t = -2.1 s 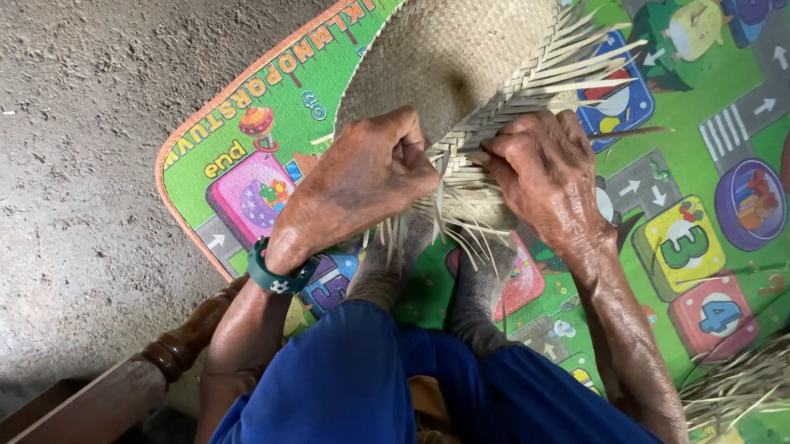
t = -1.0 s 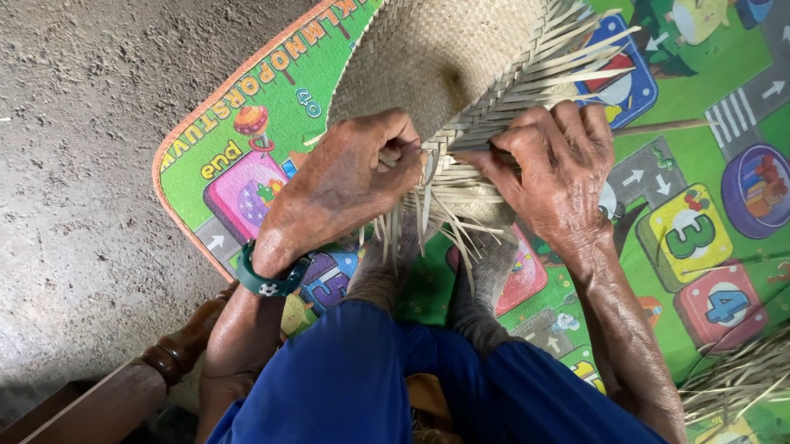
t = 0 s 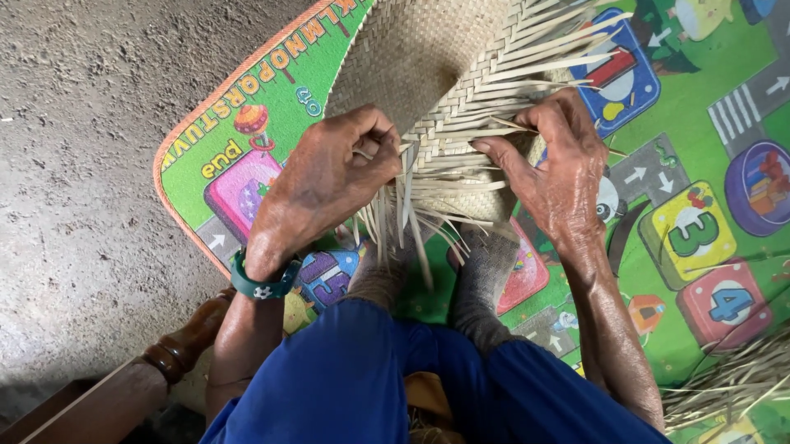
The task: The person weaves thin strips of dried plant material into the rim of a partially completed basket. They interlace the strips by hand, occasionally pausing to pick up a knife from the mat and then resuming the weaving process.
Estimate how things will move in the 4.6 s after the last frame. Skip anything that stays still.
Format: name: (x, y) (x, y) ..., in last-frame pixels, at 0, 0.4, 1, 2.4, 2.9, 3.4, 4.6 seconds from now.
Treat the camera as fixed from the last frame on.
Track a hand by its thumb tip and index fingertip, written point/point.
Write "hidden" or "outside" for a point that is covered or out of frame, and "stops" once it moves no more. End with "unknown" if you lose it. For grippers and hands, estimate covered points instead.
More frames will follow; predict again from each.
woven straw basket: (447, 96) (449, 98) (448, 100) (457, 100) (460, 97) (462, 96) (468, 102)
thin pointed weaving stick: (562, 139) (563, 140) (558, 139) hidden (555, 210) (558, 202) (586, 143)
left hand: (382, 158)/(393, 161) (407, 142)/(411, 150) (395, 134)/(389, 143) (438, 161)/(426, 172) (472, 150)/(447, 167) (479, 151)/(455, 168) (481, 151)/(459, 178)
right hand: (475, 136)/(521, 132) (481, 134)/(526, 134) (476, 134)/(518, 132) (603, 205)/(601, 201) (489, 179)/(508, 152) (503, 159)/(514, 146) (576, 147)/(576, 150)

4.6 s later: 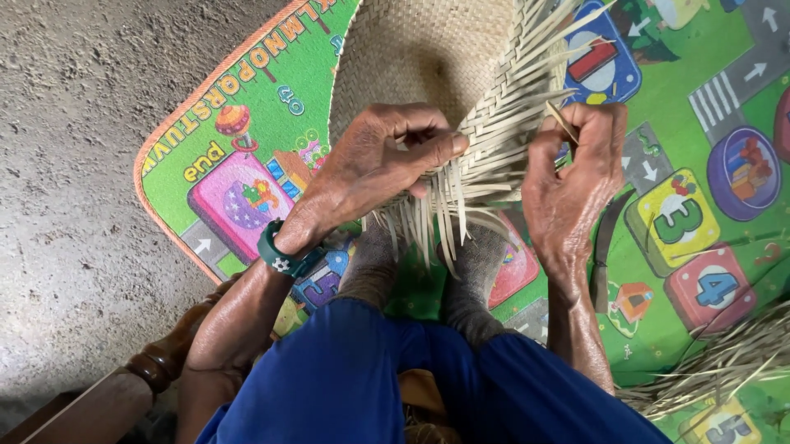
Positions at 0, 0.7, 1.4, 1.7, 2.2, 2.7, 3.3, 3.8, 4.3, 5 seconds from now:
woven straw basket: (451, 92) (452, 92) (435, 80) (429, 82) (437, 83) (436, 83) (435, 84) (430, 84) (437, 82) (436, 76)
thin pointed weaving stick: (570, 131) (573, 125) (635, 145) (587, 124) (585, 122) (595, 121) (609, 119) (601, 123) (598, 109) (569, 115)
left hand: (465, 141)/(444, 169) (465, 152)/(433, 166) (427, 111)/(379, 148) (434, 111)/(381, 152) (424, 137)/(415, 156) (417, 137)/(407, 154) (414, 141)/(412, 153) (408, 139)/(406, 156) (421, 147)/(409, 158) (421, 140)/(445, 139)
right hand: (561, 135)/(560, 139) (566, 126)/(565, 134) (547, 127)/(545, 125) (499, 112)/(482, 115) (502, 115)/(484, 123) (505, 112)/(491, 118) (517, 111)/(517, 109) (511, 105)/(482, 124) (500, 116)/(480, 128) (481, 126)/(492, 125)

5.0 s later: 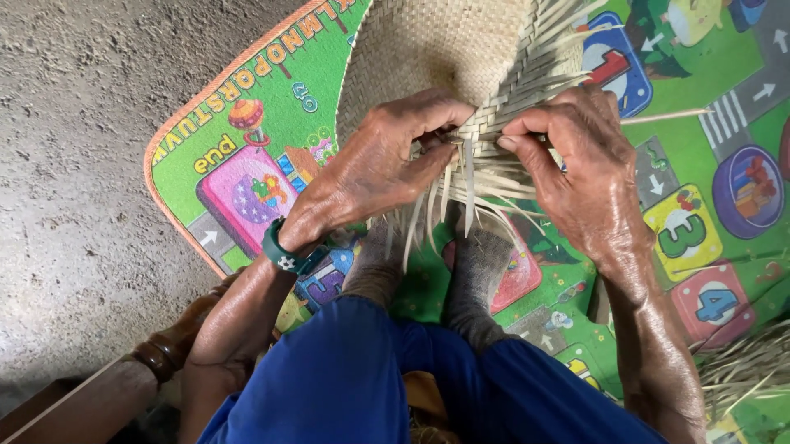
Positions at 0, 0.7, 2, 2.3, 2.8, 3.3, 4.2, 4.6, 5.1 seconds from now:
thin pointed weaving stick: (592, 125) (581, 130) (556, 150) (558, 145) (557, 141) (560, 140) (561, 140) (562, 139) (555, 142)
left hand: (446, 143)/(470, 142) (439, 154)/(460, 111) (421, 124)/(436, 110) (420, 137)/(425, 141) (406, 144)/(422, 141) (396, 142)/(417, 141) (400, 133)/(409, 141) (404, 129)/(407, 148) (411, 131)/(411, 142)
right hand: (504, 132)/(515, 131) (489, 132)/(500, 131) (479, 134)/(484, 137) (487, 128)/(492, 131) (480, 134)/(491, 134) (472, 136)/(492, 143) (463, 136)/(497, 141) stops

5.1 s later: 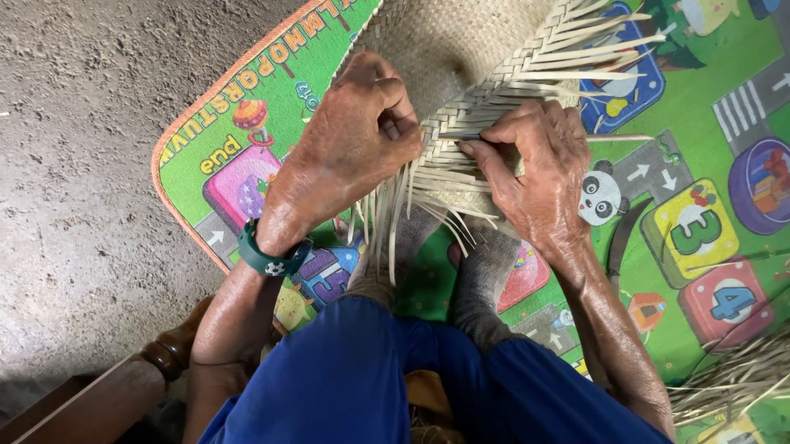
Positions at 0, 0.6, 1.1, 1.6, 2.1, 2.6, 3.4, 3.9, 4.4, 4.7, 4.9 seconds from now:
thin pointed weaving stick: (555, 139) (557, 138) (554, 134) (553, 135) (554, 134) (558, 135) (547, 164) (512, 168) (516, 175) (522, 174) (515, 158)
left hand: (406, 130)/(407, 142) (439, 122)/(403, 131) (429, 155)/(423, 140) (414, 145)/(419, 135) (404, 151)/(426, 146) (410, 140)/(408, 138) (427, 153)/(423, 145) (452, 149)/(440, 138) (454, 146)/(457, 120) (455, 148)/(470, 126) (470, 162)/(480, 147)
right hand: (461, 135)/(494, 139) (477, 130)/(506, 138) (473, 126)/(502, 134) (471, 128)/(498, 134) (468, 130)/(497, 134) (472, 131)/(503, 133) (493, 156)/(518, 158) (474, 156)/(486, 143) (478, 149)/(490, 147) (491, 149)/(488, 147) (486, 152)/(491, 154)

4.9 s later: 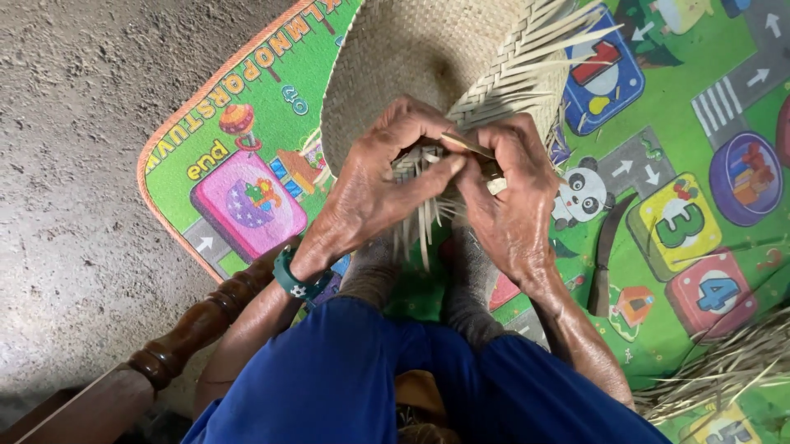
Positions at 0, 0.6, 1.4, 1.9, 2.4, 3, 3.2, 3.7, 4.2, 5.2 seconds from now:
woven straw basket: (447, 84) (442, 87) (434, 89) (434, 92) (435, 92) (440, 92) (438, 89) stops
thin pointed weaving stick: (500, 158) (531, 129) (583, 151) (578, 155) (588, 156) (553, 136) (545, 138) (539, 137) (536, 143) (537, 150)
left hand: (456, 162)/(465, 147) (436, 140)/(427, 115) (430, 120)/(411, 85) (428, 118)/(408, 75) (432, 118)/(408, 74) (443, 126)/(422, 79) (433, 124)/(422, 91) (429, 144)/(431, 130) (421, 131)/(401, 125) (382, 151)/(391, 155)
right hand: (472, 152)/(476, 154) (512, 130)/(512, 141) (490, 138)/(461, 132) (479, 136)/(449, 130) (502, 132)/(447, 128) (458, 141)/(468, 142) (464, 139)/(465, 134) (458, 133)/(463, 137) (462, 124)/(460, 132) (450, 134)/(461, 136)

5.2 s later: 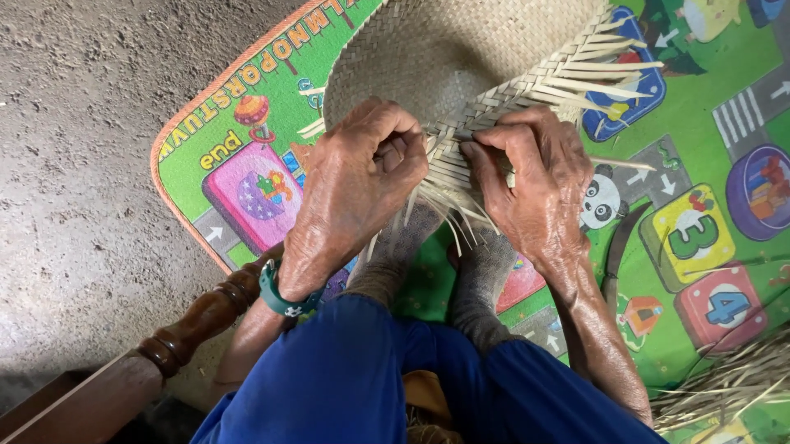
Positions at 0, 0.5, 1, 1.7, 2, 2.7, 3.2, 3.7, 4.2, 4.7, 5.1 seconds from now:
woven straw basket: (459, 89) (467, 94) (468, 97) (475, 97) (476, 94) (471, 94) (470, 92) (472, 94) (476, 95) (477, 96) (483, 93)
thin pointed weaving stick: (562, 155) (567, 156) (570, 156) (578, 152) (575, 151) (574, 149) (576, 147) (575, 144) (576, 142) (579, 140) (572, 141)
left hand: (404, 150)/(413, 155) (409, 137)/(409, 145) (409, 135)/(401, 147) (444, 118)/(432, 133) (418, 146)/(423, 128) (415, 139)/(430, 124) (432, 130)/(443, 123) (428, 126)/(432, 126) (422, 147)/(420, 138) (435, 129)/(439, 127) (440, 138)/(447, 143)
right hand: (472, 135)/(484, 138) (473, 135)/(489, 148) (466, 135)/(494, 152) (461, 134)/(499, 145) (461, 134)/(498, 141) (464, 132)/(501, 139) (464, 132)/(513, 135) (469, 127)/(511, 130) (466, 126)/(510, 130) (474, 121)/(517, 126) (474, 120)/(515, 126)

